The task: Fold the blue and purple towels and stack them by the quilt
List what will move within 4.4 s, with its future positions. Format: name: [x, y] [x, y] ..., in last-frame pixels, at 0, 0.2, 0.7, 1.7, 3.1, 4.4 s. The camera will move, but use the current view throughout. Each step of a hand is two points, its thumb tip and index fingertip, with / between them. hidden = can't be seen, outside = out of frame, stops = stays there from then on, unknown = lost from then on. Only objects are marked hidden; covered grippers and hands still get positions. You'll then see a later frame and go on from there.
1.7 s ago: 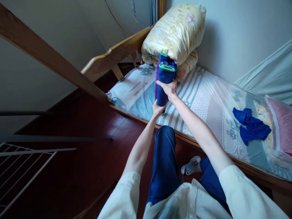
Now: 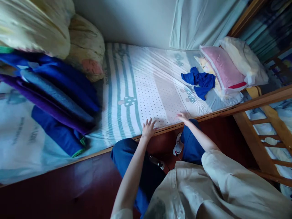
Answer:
blue towel with white tag: [203, 89] [203, 89] [203, 90] [177, 127] [192, 184] [113, 179]
left hand: [156, 127]/[156, 121] [162, 126]/[161, 118] [160, 127]/[160, 119] [171, 133]/[170, 129] [196, 182]/[192, 174] unknown
right hand: [176, 116]/[176, 115] [194, 110]/[193, 107] [201, 103]/[199, 100] [171, 152]/[167, 150] [175, 180]/[174, 166] [223, 116]/[219, 115]

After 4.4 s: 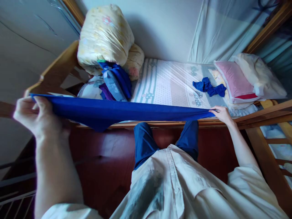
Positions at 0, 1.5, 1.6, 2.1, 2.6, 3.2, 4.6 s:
blue towel with white tag: [128, 113] [167, 90] [167, 94] [166, 105] [164, 103] stops
left hand: [32, 97]/[38, 102] [126, 94]/[128, 95] [130, 101]/[133, 102] [133, 115]/[135, 117] [151, 108]/[152, 106] [156, 112]/[156, 106] [156, 111]/[156, 106]
right hand: [208, 110]/[208, 110] [204, 95]/[202, 95] [200, 100]/[198, 100] [198, 114]/[195, 114] unknown

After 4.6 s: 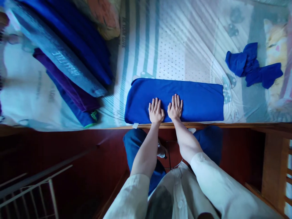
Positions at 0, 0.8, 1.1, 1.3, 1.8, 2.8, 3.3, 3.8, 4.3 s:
left hand: [161, 108]/[160, 99] [135, 109]/[139, 101] [125, 92]/[128, 88] [131, 85]/[132, 81] [139, 82]/[138, 75] [159, 101]/[158, 92] stops
right hand: [170, 103]/[172, 94] [171, 103]/[172, 94] [171, 103]/[172, 94] [171, 103]/[172, 94] [171, 103]/[172, 94] [169, 103]/[171, 94] [201, 93]/[204, 85] [214, 90]/[219, 84] [211, 87]/[214, 81]

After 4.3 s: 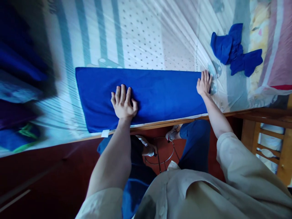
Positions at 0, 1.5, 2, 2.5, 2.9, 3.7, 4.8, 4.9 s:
blue towel with white tag: [145, 97] [148, 98] [155, 108] [188, 201] hidden hidden hidden [190, 141]
left hand: [137, 99]/[131, 87] [165, 118]/[164, 126] [167, 123]/[165, 132] [157, 159]/[156, 156] unknown
right hand: [197, 77]/[199, 70] [156, 76]/[159, 70] [155, 71]/[158, 73] [179, 74]/[182, 70] outside/[273, 128] outside [231, 90]/[226, 77] [211, 100]/[207, 92]

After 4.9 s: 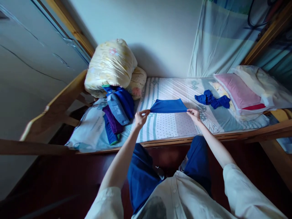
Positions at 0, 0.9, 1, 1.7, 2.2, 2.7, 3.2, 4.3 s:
blue towel with white tag: [168, 106] [170, 123] [170, 123] [170, 124] [170, 125] [169, 124] [168, 124] [167, 122]
left hand: [149, 111]/[150, 110] [156, 137]/[155, 138] [155, 138]/[155, 138] [159, 129]/[158, 131] [158, 118]/[158, 120] [157, 112]/[157, 112] [157, 110]/[156, 110] [161, 121]/[157, 117]
right hand: [186, 111]/[186, 110] [185, 135]/[184, 135] [184, 135]/[183, 135] [182, 129]/[182, 129] [180, 120]/[178, 119] [180, 112]/[178, 111] [179, 110]/[178, 110] [174, 119]/[176, 114]

